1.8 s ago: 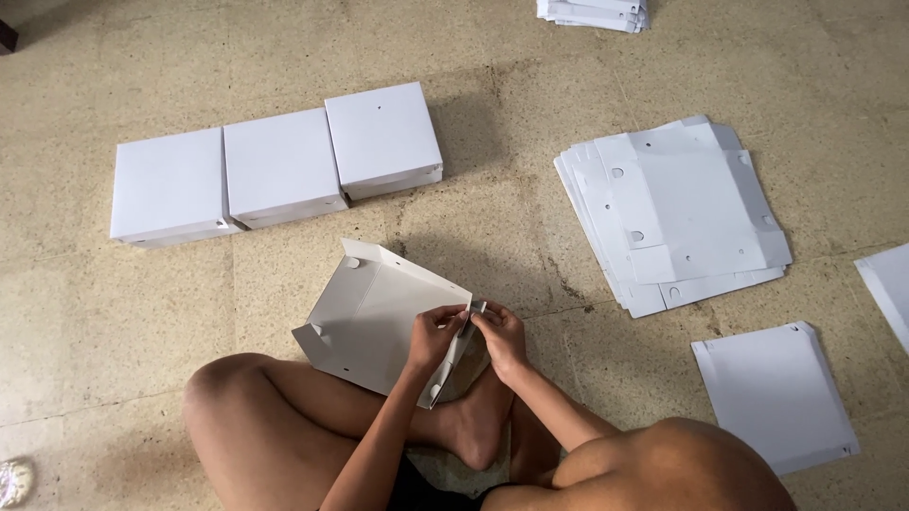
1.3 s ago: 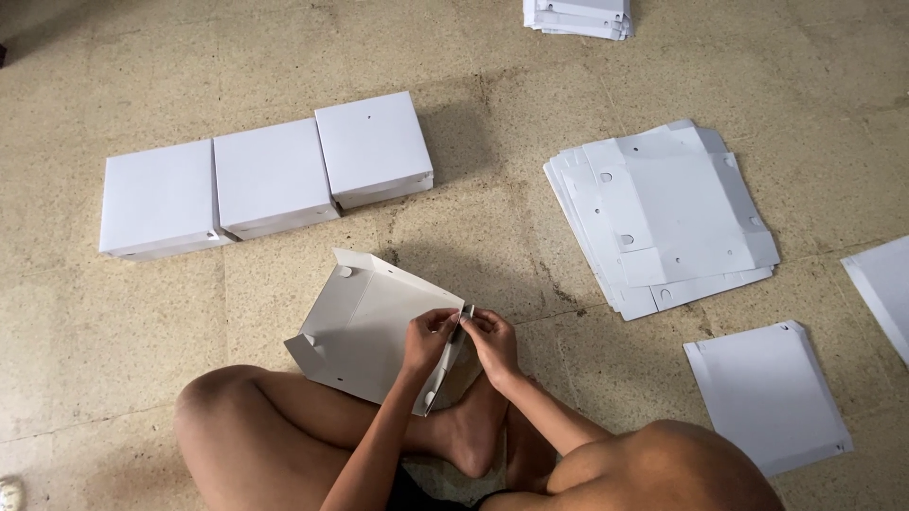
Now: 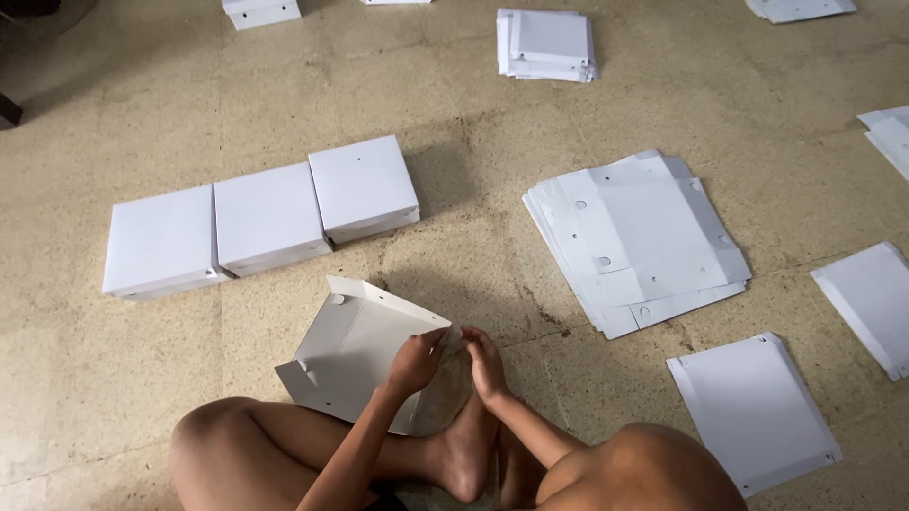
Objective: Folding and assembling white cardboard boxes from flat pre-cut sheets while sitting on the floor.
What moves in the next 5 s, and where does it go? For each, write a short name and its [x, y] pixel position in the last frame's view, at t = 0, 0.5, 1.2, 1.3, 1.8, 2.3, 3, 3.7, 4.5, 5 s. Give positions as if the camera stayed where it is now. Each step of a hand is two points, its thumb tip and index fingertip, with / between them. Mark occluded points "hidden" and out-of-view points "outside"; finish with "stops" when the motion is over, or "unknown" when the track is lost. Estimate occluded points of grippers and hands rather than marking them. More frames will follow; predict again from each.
white cardboard box with grey interior: [364, 355] [411, 362] [414, 365] [413, 369] [410, 387] [407, 406] [416, 320] [390, 334] stops
left hand: [440, 344]/[446, 334] [431, 460]/[454, 448] [306, 338]/[328, 326] [328, 336]/[343, 328] [343, 336]/[363, 333] [350, 341]/[367, 347] [418, 390]/[438, 359] [440, 386]/[435, 363] [441, 377]/[433, 359] [438, 376]/[432, 373]
right hand: [469, 342]/[462, 327] [467, 338]/[482, 307] [487, 344]/[471, 338] [487, 340]/[466, 342] [470, 337]/[454, 340] [456, 351]/[457, 357] [479, 324]/[481, 324] [441, 348]/[441, 344] [439, 356]/[449, 332] [440, 356]/[448, 334]

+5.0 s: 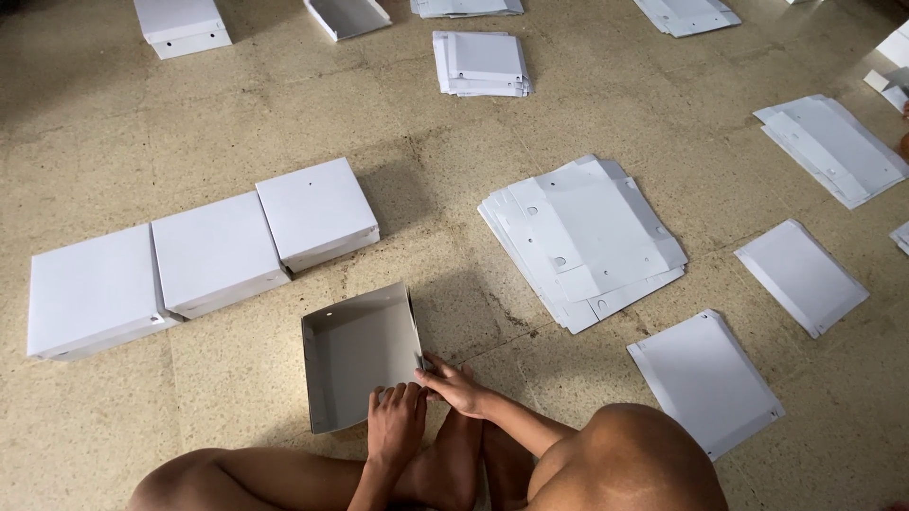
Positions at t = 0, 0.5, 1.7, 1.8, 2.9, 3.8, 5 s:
left hand: [421, 397]/[414, 395] [420, 399]/[415, 396] [412, 408]/[412, 399] [411, 407]/[412, 398] [416, 402]/[409, 394] [412, 401]/[411, 391] [426, 388]/[404, 355]
right hand: [419, 376]/[423, 352] [419, 376]/[420, 352] [424, 375]/[415, 365] [424, 375]/[415, 363] [424, 374]/[417, 362] [425, 372]/[417, 360] [424, 374]/[422, 375]

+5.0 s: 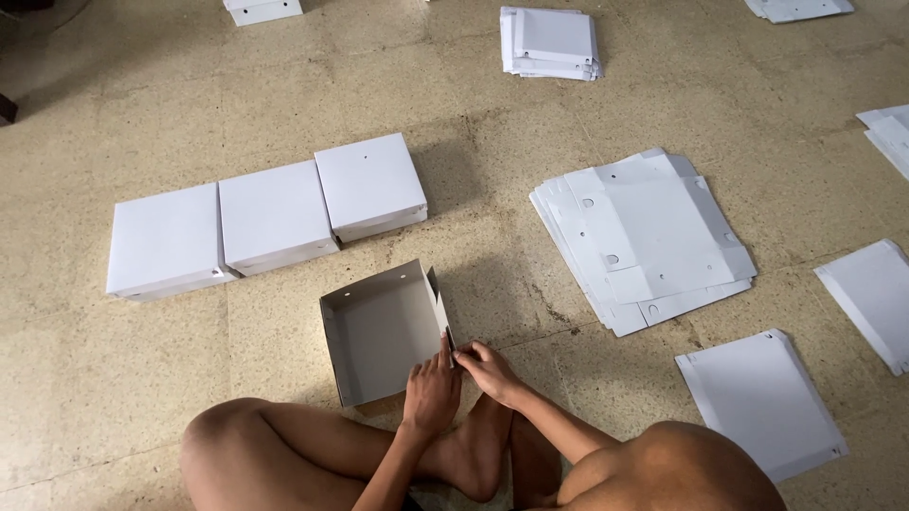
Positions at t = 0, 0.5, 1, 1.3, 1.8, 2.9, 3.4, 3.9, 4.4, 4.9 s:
left hand: [457, 371]/[438, 336] [446, 386]/[439, 357] [457, 384]/[450, 371] [452, 380]/[449, 368] [455, 377]/[451, 368] [444, 369]/[449, 378] [450, 370]/[449, 364] [447, 369]/[448, 362] [450, 376]/[443, 368] [449, 356]/[436, 333]
right hand: [456, 357]/[454, 358] [462, 366]/[463, 375] [470, 368]/[464, 374] [469, 366]/[467, 377] [466, 366]/[461, 371] [461, 367]/[459, 368] [464, 370]/[457, 368] [465, 381]/[450, 370] [460, 383]/[457, 371] [458, 375]/[450, 360]

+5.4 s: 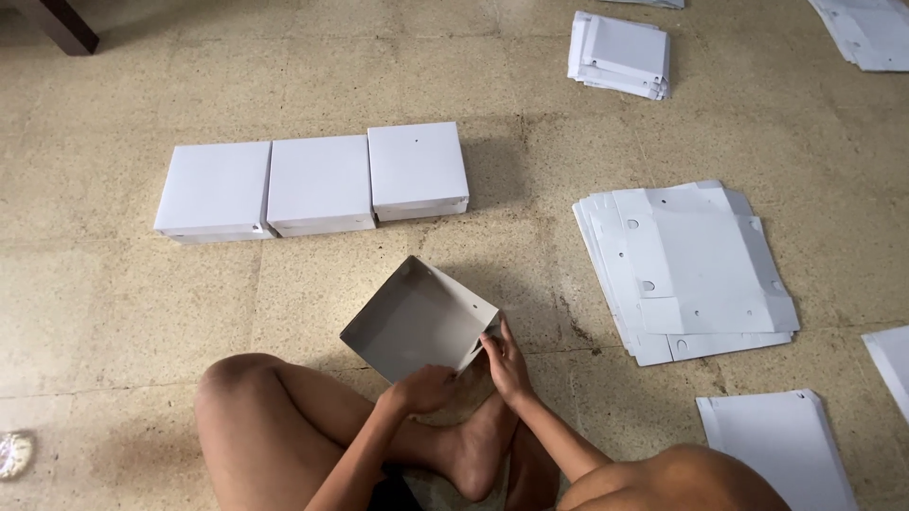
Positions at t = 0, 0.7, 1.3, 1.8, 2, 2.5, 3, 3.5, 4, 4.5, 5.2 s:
white cardboard box with grey interior: [420, 324] [394, 337] [396, 341] stops
left hand: [452, 383]/[454, 376] [458, 344]/[467, 343] [460, 348]/[466, 342] [454, 340]/[462, 342] [458, 343]/[463, 343] [465, 347]/[469, 343] [471, 350]/[477, 344] [467, 349]/[477, 345] [469, 349]/[477, 343] [468, 346]/[479, 338] [474, 342]/[477, 334]
right hand: [484, 330]/[505, 312] [468, 345]/[478, 329] [476, 346]/[480, 332] [473, 348]/[478, 333] [474, 348]/[480, 333] [476, 350]/[485, 336] [484, 351]/[492, 336] [484, 352]/[493, 338] [480, 349]/[486, 333] stops

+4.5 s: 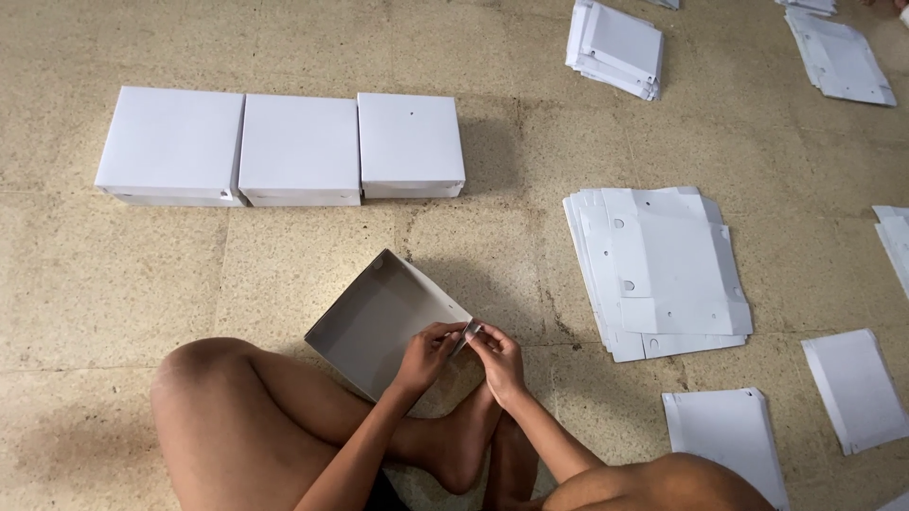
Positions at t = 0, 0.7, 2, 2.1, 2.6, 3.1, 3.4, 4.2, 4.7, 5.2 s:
white cardboard box with grey interior: [388, 326] [384, 326] [399, 287] [399, 288] [397, 286] [395, 284] [396, 286] [359, 279] [392, 285] [403, 275]
left hand: [455, 333]/[466, 325] [457, 328]/[459, 319] [342, 349]/[358, 344] [344, 345]/[356, 344] [354, 366]/[376, 331] [371, 348]/[342, 311] [357, 334]/[354, 313] [345, 303]/[299, 294] [374, 337]/[351, 302] [369, 324]/[356, 297]
right hand: [464, 336]/[472, 322] [461, 338]/[470, 316] [442, 356]/[436, 352] [441, 356]/[436, 353] [438, 354]/[431, 320] [430, 345]/[446, 318] [433, 336]/[438, 321] [438, 349]/[427, 342] [435, 328]/[443, 303] [436, 323]/[448, 302]

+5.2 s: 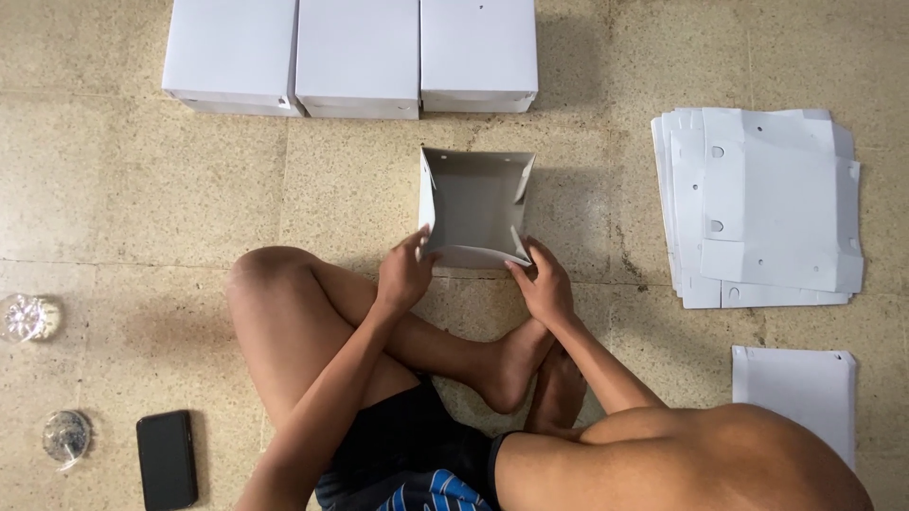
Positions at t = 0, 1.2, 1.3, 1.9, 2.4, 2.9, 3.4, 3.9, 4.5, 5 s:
white cardboard box with grey interior: [476, 209] [473, 210] [471, 214] [449, 200] [477, 219] [447, 206] [320, 185] [276, 169] hidden hidden
left hand: [439, 256]/[428, 229] [443, 270]/[422, 227] [437, 268]/[421, 231] [406, 248]/[396, 219] [453, 267]/[434, 237] [454, 278]/[460, 242] [397, 246]/[372, 222] [333, 222]/[321, 213] [662, 341]/[686, 321] [726, 426]/[767, 424]
right hand: [508, 261]/[522, 240] [499, 273]/[521, 243] [504, 268]/[518, 247] [505, 271]/[540, 226] [508, 268]/[519, 250] [510, 278]/[499, 249] [516, 276]/[518, 252] [528, 278]/[530, 256] [734, 426]/[800, 420] [734, 447]/[783, 445]

